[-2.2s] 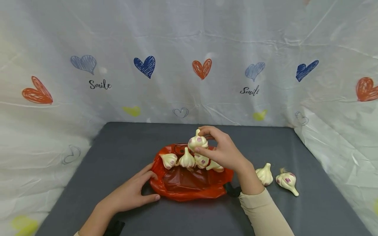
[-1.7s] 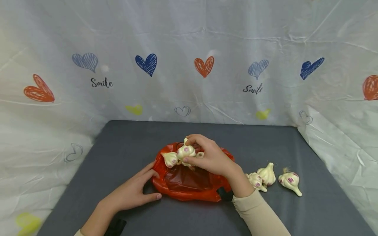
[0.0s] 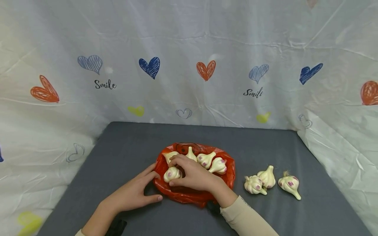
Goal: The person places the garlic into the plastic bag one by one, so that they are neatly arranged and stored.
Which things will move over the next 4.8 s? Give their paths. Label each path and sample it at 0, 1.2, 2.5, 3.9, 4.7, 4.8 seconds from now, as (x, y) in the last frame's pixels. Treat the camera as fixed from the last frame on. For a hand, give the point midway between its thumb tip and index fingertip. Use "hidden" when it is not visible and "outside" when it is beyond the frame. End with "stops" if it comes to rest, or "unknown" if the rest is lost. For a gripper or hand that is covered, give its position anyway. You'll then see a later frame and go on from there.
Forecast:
right hand: (167, 176) (164, 179) (173, 167) (202, 146) (218, 144) (219, 144)

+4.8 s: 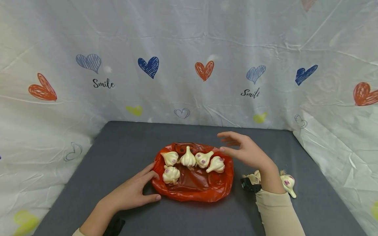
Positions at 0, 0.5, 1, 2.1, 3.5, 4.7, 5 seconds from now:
right hand: (217, 143) (225, 142) (228, 142) (246, 153) (254, 170) (255, 177) (256, 175)

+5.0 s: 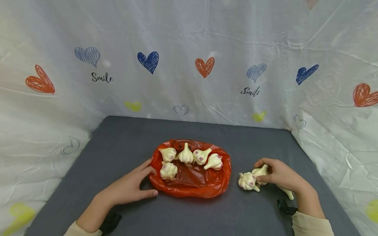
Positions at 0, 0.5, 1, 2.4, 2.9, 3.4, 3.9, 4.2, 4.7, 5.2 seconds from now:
white garlic bulb: (260, 174) (263, 169) (265, 162) (253, 154) (247, 153) (238, 150) (228, 149) (223, 149) (213, 150) (203, 153)
right hand: (253, 174) (257, 168) (259, 162) (248, 153) (242, 153) (233, 150) (224, 149) (218, 149) (209, 150) (199, 153)

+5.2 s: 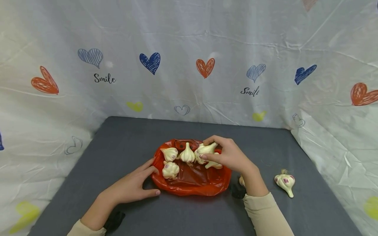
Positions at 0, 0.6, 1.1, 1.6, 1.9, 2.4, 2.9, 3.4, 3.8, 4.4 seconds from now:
white garlic bulb: (205, 151) (199, 156) (193, 161) (187, 167) stops
right hand: (201, 152) (194, 157) (187, 163) (182, 169) (180, 172) (179, 174) (182, 170) (185, 166) (186, 164) (189, 158)

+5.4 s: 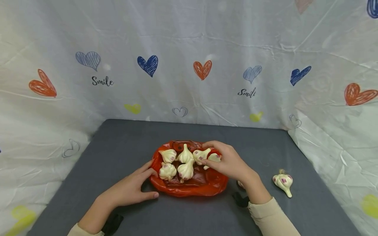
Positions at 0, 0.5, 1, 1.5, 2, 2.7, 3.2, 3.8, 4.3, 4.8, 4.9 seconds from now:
white garlic bulb: (240, 183) (240, 183) (240, 183) (240, 183) (240, 183) (246, 179) (246, 179) (247, 178) (249, 175) (250, 167) (249, 165)
right hand: (200, 156) (210, 153) (219, 153) (229, 157) (236, 165) (239, 175) (240, 177) (240, 176) (243, 172) (245, 165) (245, 163)

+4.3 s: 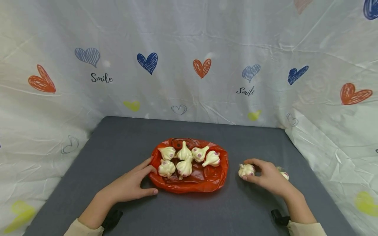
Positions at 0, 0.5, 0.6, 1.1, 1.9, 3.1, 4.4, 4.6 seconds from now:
white garlic bulb: (247, 171) (248, 163) (248, 162) (240, 156) (214, 155) (197, 164) (196, 170) (196, 170)
right hand: (241, 169) (243, 162) (243, 160) (235, 155) (209, 155) (192, 165) (189, 172) (189, 172)

